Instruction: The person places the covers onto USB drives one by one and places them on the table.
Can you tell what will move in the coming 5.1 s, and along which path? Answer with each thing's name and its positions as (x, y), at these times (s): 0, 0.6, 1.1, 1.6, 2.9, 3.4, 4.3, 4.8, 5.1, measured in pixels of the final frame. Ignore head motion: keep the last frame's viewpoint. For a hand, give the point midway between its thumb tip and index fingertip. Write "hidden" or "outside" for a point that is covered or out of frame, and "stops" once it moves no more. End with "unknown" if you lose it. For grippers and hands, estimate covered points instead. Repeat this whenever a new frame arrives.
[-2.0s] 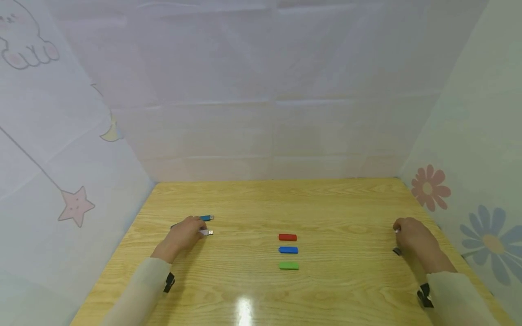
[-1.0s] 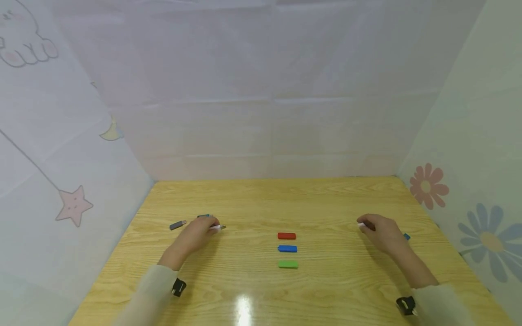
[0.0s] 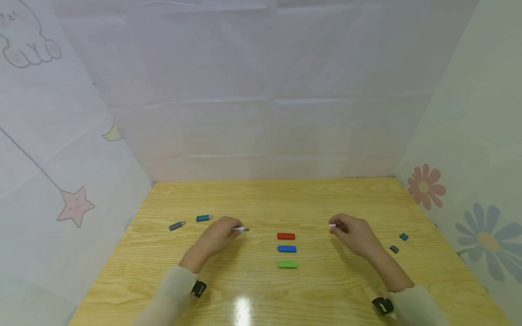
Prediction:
white USB drive: (240, 229) (255, 227) (264, 228) (270, 228) (280, 228) (281, 228) (280, 227) (273, 230) (267, 235)
white USB cap: (333, 225) (316, 226) (304, 227) (298, 227) (291, 228) (290, 228) (288, 228) (281, 230) (276, 236)
left hand: (247, 233) (263, 232) (271, 232) (279, 232) (288, 232) (290, 232) (288, 231) (282, 233) (277, 238)
right hand: (336, 228) (320, 228) (308, 230) (301, 230) (294, 231) (293, 231) (291, 230) (283, 235) (279, 240)

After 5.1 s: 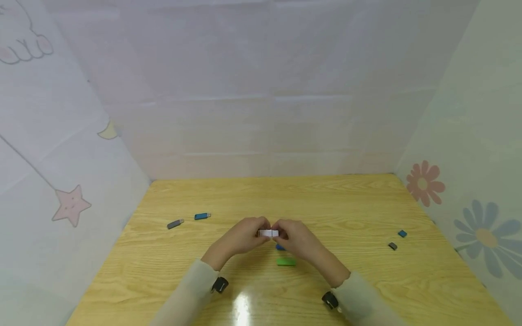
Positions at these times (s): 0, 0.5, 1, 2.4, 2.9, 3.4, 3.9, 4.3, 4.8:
white USB drive: (266, 233) (259, 242) (252, 254) (251, 260) stops
white USB cap: (275, 234) (268, 242) (261, 255) (258, 260) stops
left hand: (276, 237) (268, 247) (259, 259) (257, 261) (241, 242) (214, 224) (193, 223) (187, 224) (184, 223)
right hand: (278, 238) (274, 246) (287, 241) (349, 234) (365, 235) (381, 237) (396, 238) (399, 242) (397, 246)

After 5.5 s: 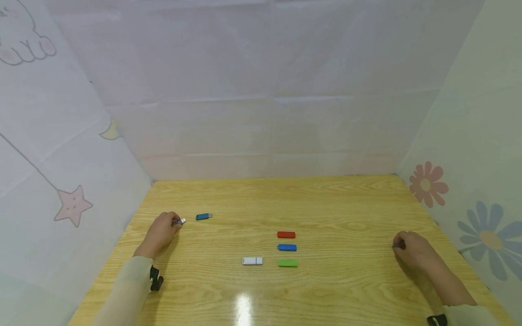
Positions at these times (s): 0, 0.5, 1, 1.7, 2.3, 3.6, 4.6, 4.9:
gray USB drive: (178, 222) (179, 222) (184, 222) (192, 223) (202, 224) (225, 227) (239, 227) (242, 228)
gray USB cap: (396, 244) (394, 242) (390, 239) (382, 239) (376, 237) (354, 234) (336, 230) (330, 229)
left hand: (184, 225) (187, 225) (192, 224) (199, 226) (209, 227) (234, 231) (248, 231) (251, 232)
right hand: (402, 248) (400, 245) (393, 243) (386, 243) (380, 241) (358, 239) (340, 235) (334, 233)

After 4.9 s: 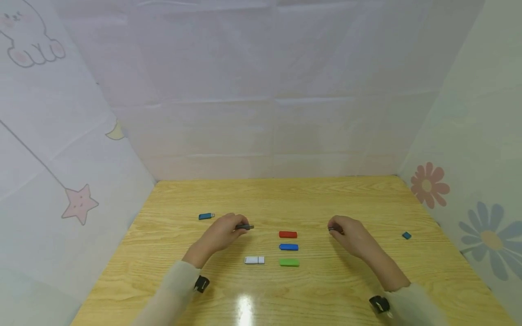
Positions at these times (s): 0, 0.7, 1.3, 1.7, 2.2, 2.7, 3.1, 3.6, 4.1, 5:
gray USB drive: (244, 227) (255, 228) (262, 229) (266, 229) (270, 230) (274, 230) stops
gray USB cap: (331, 228) (321, 227) (312, 228) (306, 228) (301, 229) (297, 229) (294, 230) (291, 229) stops
left hand: (253, 231) (263, 232) (270, 234) (274, 234) (278, 235) (283, 236) stops
right hand: (335, 233) (325, 231) (317, 233) (310, 233) (304, 234) (300, 234) (297, 234) (294, 234) stops

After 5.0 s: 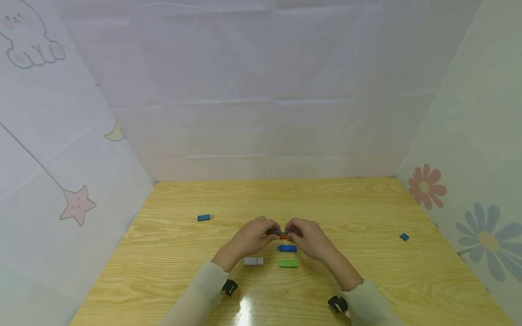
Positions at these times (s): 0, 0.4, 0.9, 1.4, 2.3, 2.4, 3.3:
gray USB drive: (275, 232) (275, 232) (275, 232) (277, 231) (262, 239) (260, 239) (257, 246)
gray USB cap: (288, 231) (286, 231) (285, 231) (284, 232) (271, 239) (269, 240) (263, 246)
left hand: (285, 238) (285, 239) (286, 237) (286, 237) (272, 243) (270, 244) (264, 249)
right hand: (291, 236) (290, 237) (289, 236) (288, 235) (308, 226) (312, 226) (361, 227)

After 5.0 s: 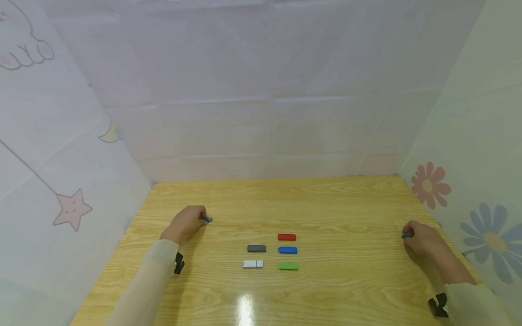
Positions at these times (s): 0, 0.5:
teal USB drive: (206, 219) (223, 216)
teal USB cap: (405, 235) (367, 225)
left hand: (211, 223) (228, 220)
right hand: (413, 236) (374, 228)

